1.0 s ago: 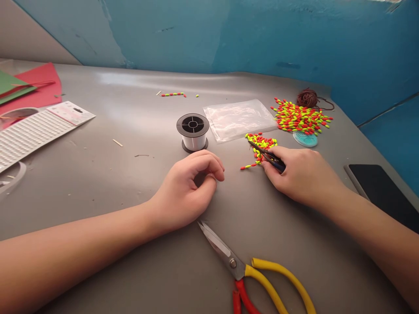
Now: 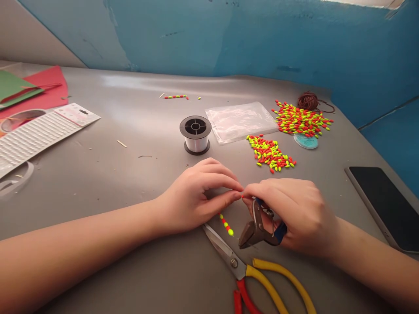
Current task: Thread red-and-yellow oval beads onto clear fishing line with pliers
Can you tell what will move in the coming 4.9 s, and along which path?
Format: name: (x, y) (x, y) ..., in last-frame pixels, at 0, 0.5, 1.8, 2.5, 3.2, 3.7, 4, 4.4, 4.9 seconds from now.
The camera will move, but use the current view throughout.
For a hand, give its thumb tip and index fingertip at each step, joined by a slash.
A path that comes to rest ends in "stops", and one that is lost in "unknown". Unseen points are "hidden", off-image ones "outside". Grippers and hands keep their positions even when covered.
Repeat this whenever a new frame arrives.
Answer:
blue-handled pliers: (261, 227) (264, 229) (268, 210) (266, 209) (263, 206) (260, 199) (256, 188) stops
red-and-yellow bead strand on clear line: (225, 222) (225, 224) (236, 207) (236, 207) (235, 206) (234, 204) (232, 202) (226, 203) (226, 204)
left hand: (237, 194)/(245, 196) (239, 197)/(245, 200) (234, 191)/(227, 184) (237, 189)/(230, 184) (234, 186)/(236, 184) (223, 181)/(238, 158) (228, 164)/(236, 165) (231, 166)/(233, 172) (233, 168)/(234, 175)
right hand: (258, 200)/(246, 200) (258, 202)/(245, 203) (267, 240)/(280, 241) (263, 241)/(282, 235) (257, 230)/(271, 234) (249, 213)/(271, 221) (249, 197)/(263, 202) (250, 199)/(262, 204) (252, 197)/(263, 203)

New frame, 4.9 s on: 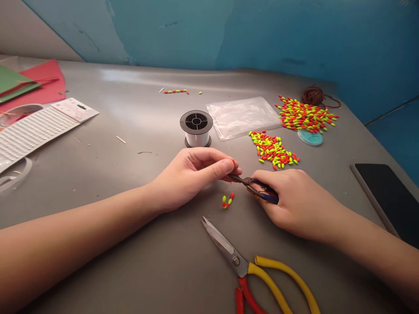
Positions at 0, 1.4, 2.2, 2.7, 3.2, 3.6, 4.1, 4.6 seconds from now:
blue-handled pliers: (257, 187) (256, 188) (262, 181) (262, 184) (268, 177) (263, 189) (258, 189) (261, 182)
red-and-yellow bead strand on clear line: (228, 201) (227, 202) (236, 192) (237, 192) (230, 191) (222, 201) (218, 204) (219, 197)
left hand: (237, 162)/(237, 171) (239, 169)/(240, 176) (238, 173)/(233, 181) (244, 175)/(233, 183) (241, 172)/(225, 182) (244, 176)/(231, 187) (238, 173)/(227, 183) (237, 176)/(223, 184)
right hand: (256, 193)/(267, 199) (256, 194)/(264, 200) (254, 189)/(267, 195) (257, 191)/(271, 200) (258, 184)/(271, 195) (247, 198)/(268, 212) (250, 199)/(251, 214) (251, 196)/(262, 210)

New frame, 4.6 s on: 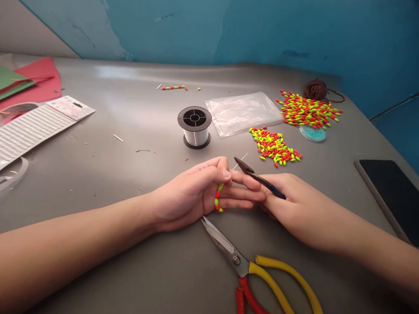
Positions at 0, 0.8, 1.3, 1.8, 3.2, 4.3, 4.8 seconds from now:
blue-handled pliers: (261, 181) (269, 168) (261, 180) stops
red-and-yellow bead strand on clear line: (218, 196) (223, 183) (228, 166) (227, 165) stops
left hand: (237, 174)/(222, 183) (236, 162)/(232, 181) (232, 164)/(223, 178) (230, 163)/(222, 176) (232, 168)/(227, 181) (228, 167)/(221, 181) (229, 168)/(225, 180)
right hand: (252, 194)/(263, 209) (252, 175)/(265, 191) (246, 187)/(269, 203) (245, 189)/(268, 203) (245, 191)/(273, 205) (243, 185)/(267, 202) (242, 190)/(268, 205)

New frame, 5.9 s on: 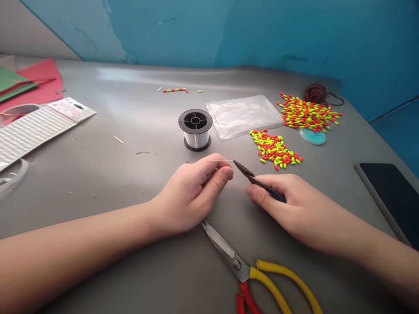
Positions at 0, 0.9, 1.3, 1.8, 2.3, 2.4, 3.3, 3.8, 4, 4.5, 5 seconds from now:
blue-handled pliers: (262, 185) (259, 196) (250, 212) (253, 219) stops
red-and-yellow bead strand on clear line: (228, 166) (197, 176) (201, 181) (216, 194) (214, 200) (214, 200) hidden hidden hidden hidden (206, 175)
left hand: (229, 171)/(227, 182) (221, 160)/(220, 174) (224, 169)/(224, 179) (229, 198)/(219, 208) (232, 206)/(217, 213) (232, 206)/(222, 214) (214, 153)/(215, 165) (221, 163)/(220, 176) (222, 163)/(221, 177) (223, 164)/(221, 177) (224, 169)/(223, 181)
right hand: (243, 187)/(268, 206) (244, 204)/(263, 217) (246, 218)/(248, 200) (260, 192)/(245, 178) (250, 201)/(234, 200) (250, 201)/(235, 202) (247, 214)/(244, 220) (243, 220)/(241, 234) (244, 221)/(242, 233) (246, 231)/(242, 245) (245, 240)/(245, 250)

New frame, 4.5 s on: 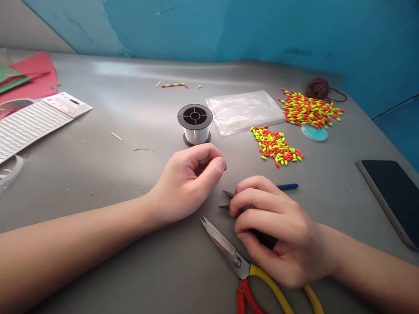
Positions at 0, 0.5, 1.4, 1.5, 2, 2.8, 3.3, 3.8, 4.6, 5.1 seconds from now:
red-and-yellow bead strand on clear line: hidden (205, 172) (220, 185) (217, 181) (209, 176) (222, 183) (219, 188) (216, 189) (218, 192) (219, 194)
left hand: (223, 161)/(221, 174) (224, 165)/(223, 178) (234, 188)/(238, 194) (233, 183)/(234, 187) (229, 174)/(226, 179) (238, 186)/(241, 186) (233, 190)/(235, 195) (239, 192)/(235, 197) (235, 197)/(235, 201) (236, 197)/(237, 203)
right hand: (247, 228)/(243, 242) (245, 237)/(245, 247) (252, 181)/(248, 186) (254, 178)/(250, 183) (261, 167)/(258, 172) (250, 185)/(248, 190) (248, 189)/(245, 194) (246, 192)/(241, 190) (245, 190)/(244, 191) (248, 192)/(239, 193)

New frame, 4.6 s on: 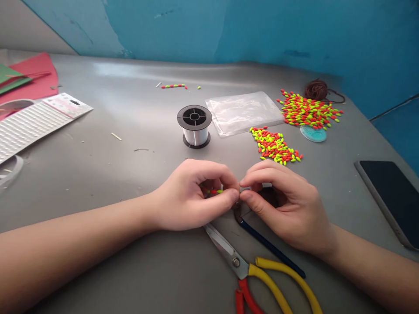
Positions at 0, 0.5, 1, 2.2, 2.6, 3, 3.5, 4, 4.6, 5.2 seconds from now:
left hand: (234, 197)/(234, 201) (235, 197)/(236, 203) (234, 197)/(234, 204) (232, 193)/(230, 192) (226, 190)/(228, 192) (233, 193)/(234, 192) (232, 193)/(233, 197) (231, 195)/(232, 197) stops
right hand: (244, 190)/(243, 191) (247, 192)/(238, 193) (245, 191)/(239, 194) (248, 185)/(250, 194) (250, 181)/(253, 188) (247, 189)/(250, 198) (249, 192)/(249, 196) (246, 192)/(250, 200) stops

